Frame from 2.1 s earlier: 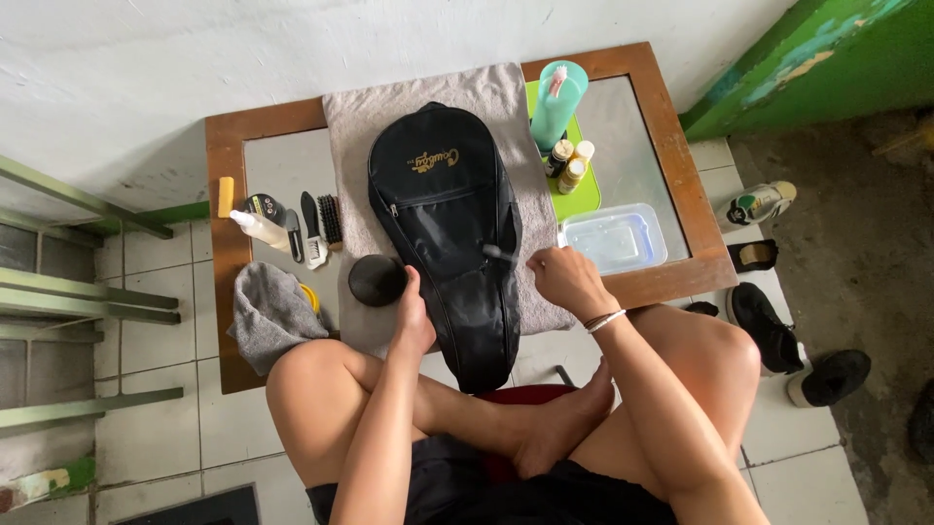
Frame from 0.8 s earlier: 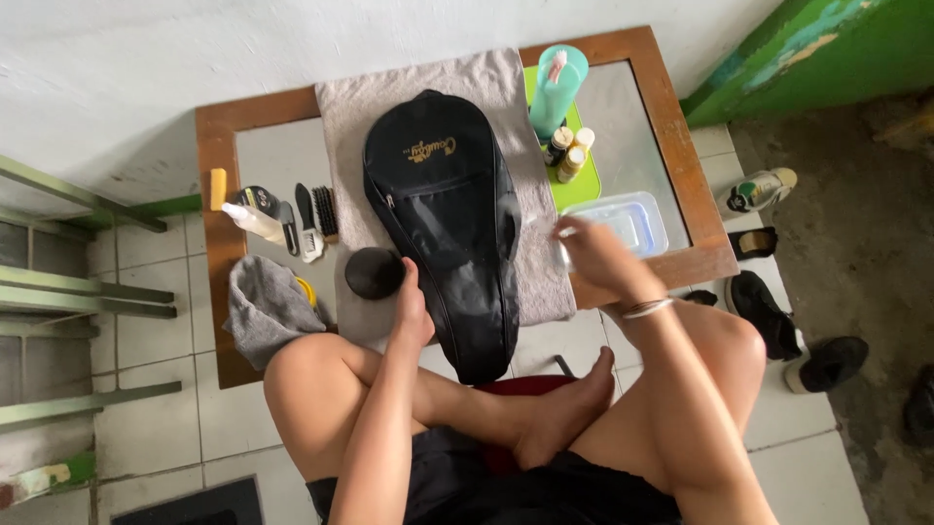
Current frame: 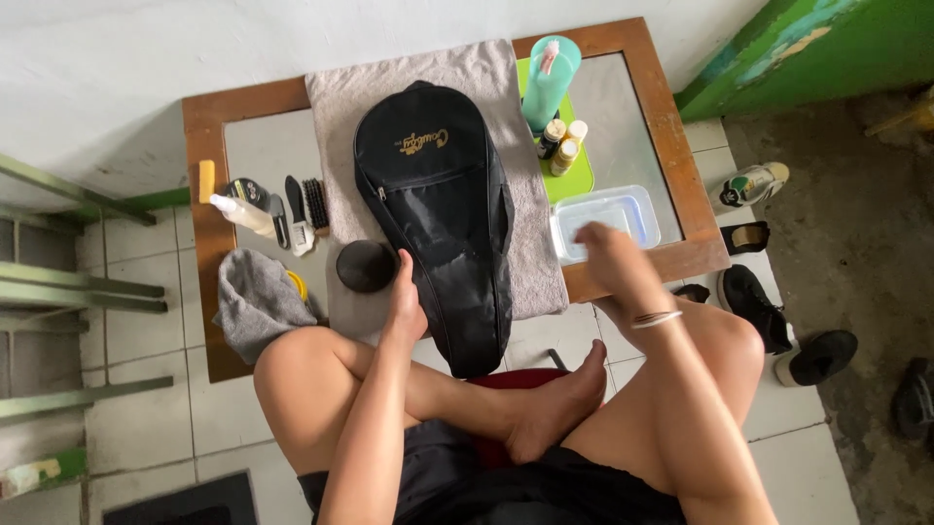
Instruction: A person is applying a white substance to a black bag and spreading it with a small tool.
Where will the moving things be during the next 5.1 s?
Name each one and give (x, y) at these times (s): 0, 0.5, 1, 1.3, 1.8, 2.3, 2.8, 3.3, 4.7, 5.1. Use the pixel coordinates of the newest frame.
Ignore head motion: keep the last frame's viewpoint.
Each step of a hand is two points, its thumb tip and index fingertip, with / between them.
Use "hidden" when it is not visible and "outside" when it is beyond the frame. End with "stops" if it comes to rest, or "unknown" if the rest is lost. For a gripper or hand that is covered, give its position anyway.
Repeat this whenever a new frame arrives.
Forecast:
small gray toothbrush: (529, 248) (460, 265) (459, 266) (466, 265) (487, 254) (502, 244) (471, 263) (456, 263) (453, 267) (466, 256)
right hand: (594, 239)/(577, 238) (483, 272)/(465, 261) (482, 271)/(467, 264) (489, 272)/(475, 266) (510, 263)/(492, 254) (522, 254)/(509, 249) (496, 269)/(479, 265) (479, 270)/(465, 265) (477, 270)/(461, 266) (489, 258)/(473, 255)

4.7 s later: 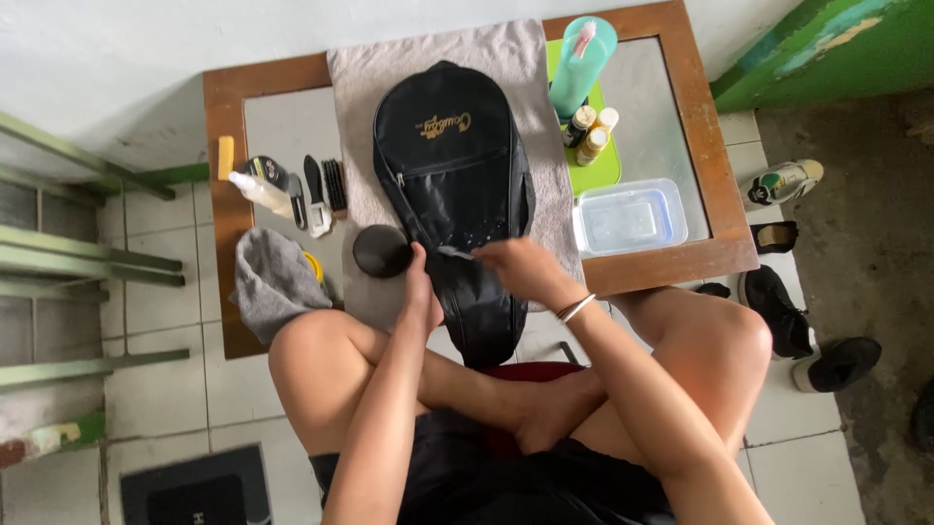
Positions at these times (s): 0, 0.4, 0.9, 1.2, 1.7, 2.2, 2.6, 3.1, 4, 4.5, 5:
small gray toothbrush: (468, 257) (482, 246) (477, 262) (481, 252) (482, 253) (493, 252) (486, 245) (500, 239) (499, 256) (493, 254) (486, 256)
right hand: (493, 262)/(476, 257) (505, 250)/(490, 245) (501, 267)/(483, 265) (504, 258)/(487, 250) (507, 259)/(489, 250) (516, 259)/(500, 251) (513, 261)/(493, 249) (524, 250)/(503, 238) (517, 263)/(504, 257) (513, 258)/(500, 252) (506, 258)/(493, 253)

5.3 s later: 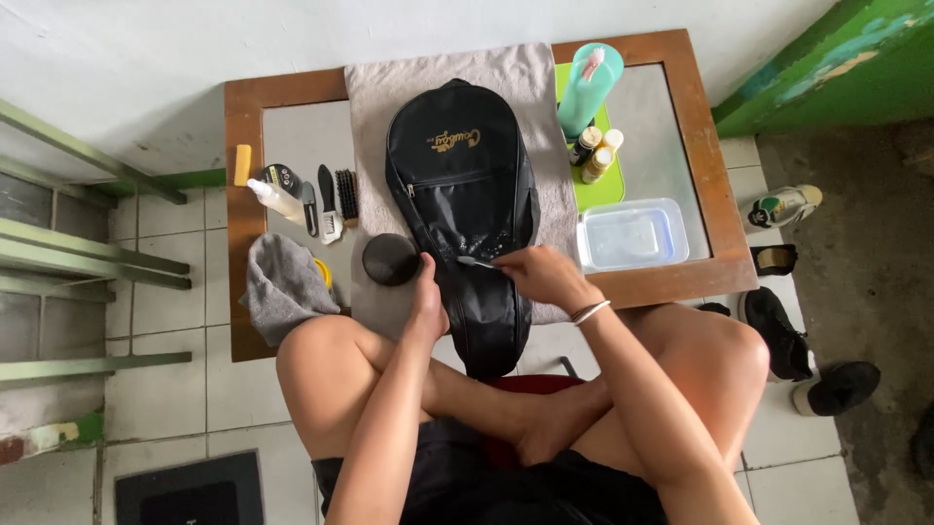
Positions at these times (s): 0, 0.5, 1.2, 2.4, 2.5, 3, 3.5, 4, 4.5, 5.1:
small gray toothbrush: (490, 265) (483, 259) (477, 247) (479, 261) (487, 242) (494, 243) (500, 244) (507, 240) (519, 241) (522, 252)
right hand: (514, 266)/(500, 260) (502, 264)/(491, 261) (500, 264)/(484, 256) (503, 266)/(487, 264) (506, 253)/(492, 246) (511, 251)/(496, 242) (517, 250)/(506, 245) (528, 247)/(515, 243) (539, 246)/(528, 245) (543, 256)/(538, 256)

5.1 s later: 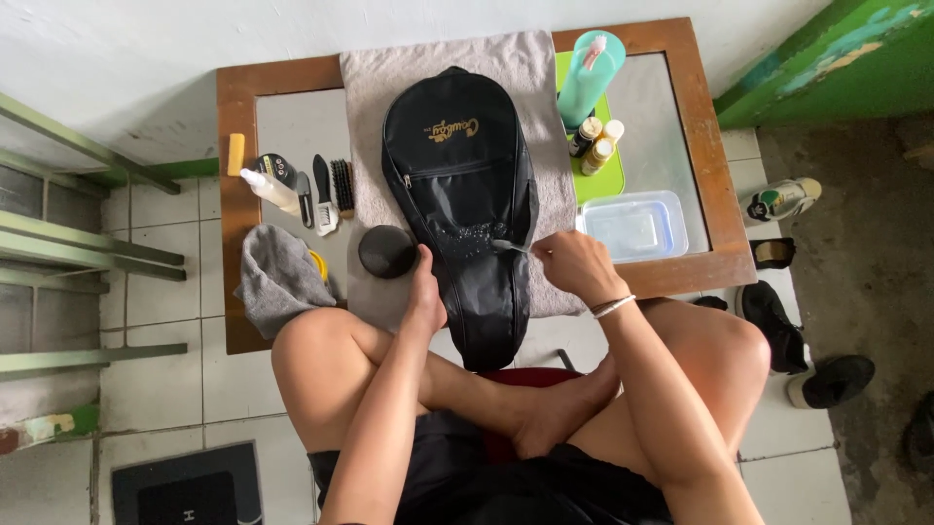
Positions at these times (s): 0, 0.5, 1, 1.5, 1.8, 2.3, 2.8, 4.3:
small gray toothbrush: (522, 249) (521, 244) (521, 251) (503, 253) (506, 240) (490, 245) (475, 239) (467, 277)
left hand: (419, 235)/(425, 262) (427, 219)/(443, 242) (430, 222)/(438, 245) (425, 226)/(431, 245) (426, 229)/(429, 243) (431, 224)/(433, 246) (428, 227)/(428, 249) (418, 238)/(432, 258)
right hand: (543, 253)/(538, 253) (539, 249)/(532, 249) (545, 256)/(535, 253) (527, 259)/(517, 261) (524, 246)/(519, 247) (509, 248)/(506, 251) (494, 247)/(488, 251) (482, 296)/(469, 274)

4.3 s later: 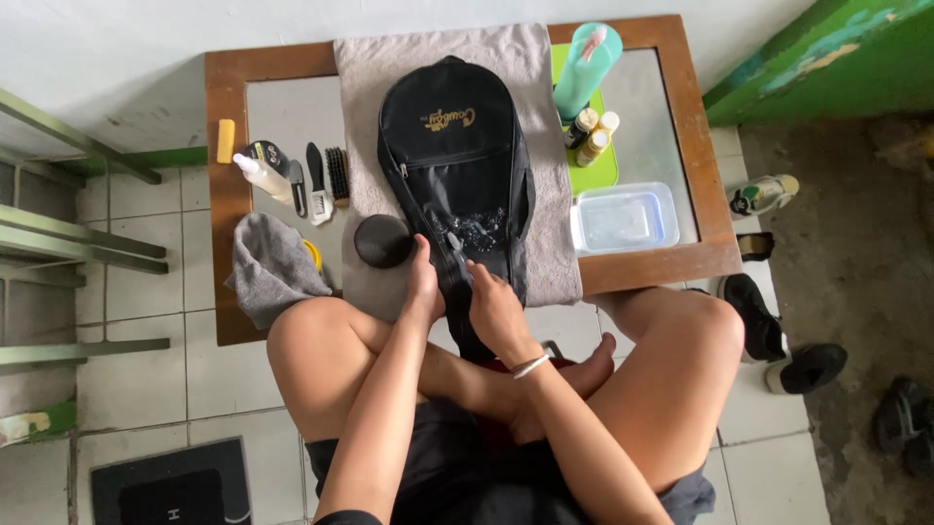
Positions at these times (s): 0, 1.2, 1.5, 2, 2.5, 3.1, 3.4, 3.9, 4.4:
small gray toothbrush: (464, 267) (456, 256) (453, 251) (457, 254) (497, 251) (458, 266) (500, 257) (456, 255) (476, 243)
left hand: (415, 228)/(428, 249) (412, 240)/(434, 249) (410, 238)/(434, 248) (421, 239)/(461, 250) (417, 224)/(440, 236) (418, 229)/(442, 242) (416, 223)/(437, 241) (413, 237)/(432, 250) (415, 237)/(435, 251)
right hand: (480, 285)/(466, 264) (464, 275)/(449, 261) (464, 271)/(449, 259) (467, 277)/(450, 260) (504, 273)/(498, 255) (462, 289)/(453, 271) (502, 281)/(496, 260) (463, 275)/(451, 260) (483, 262)/(474, 249)

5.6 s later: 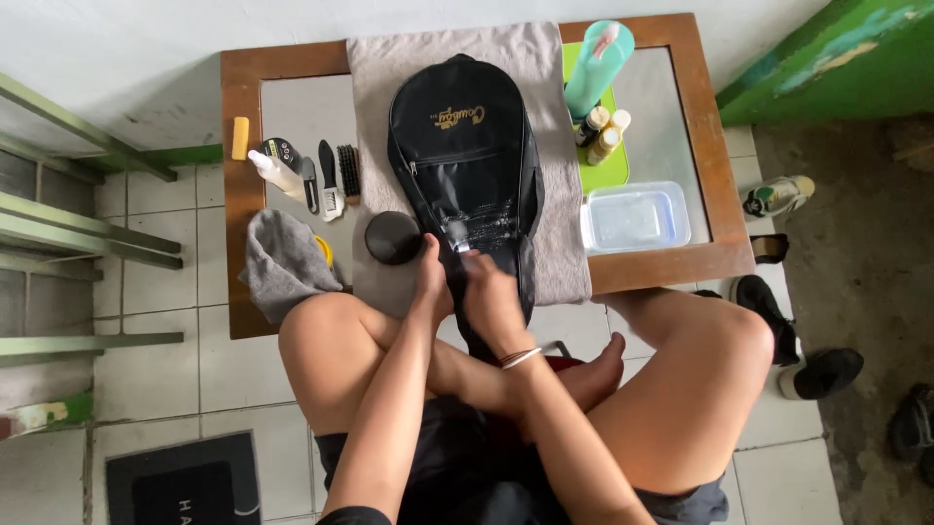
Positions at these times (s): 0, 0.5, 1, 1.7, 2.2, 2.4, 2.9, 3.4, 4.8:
small gray toothbrush: (466, 252) (508, 253) (505, 256) (510, 245) (479, 241) (477, 238) (516, 233) (501, 240) (460, 259)
left hand: (429, 225)/(451, 238) (424, 221)/(436, 239) (424, 222)/(436, 239) (424, 227)/(433, 247) (423, 228)/(438, 250) (423, 219)/(446, 244) stops
right hand: (471, 270)/(459, 258) (515, 274)/(509, 259) (509, 276)/(503, 261) (515, 266)/(509, 249) (484, 265)/(477, 249) (487, 258)/(477, 245) (518, 253)/(515, 237) (505, 258)/(497, 246) (468, 280)/(458, 262)

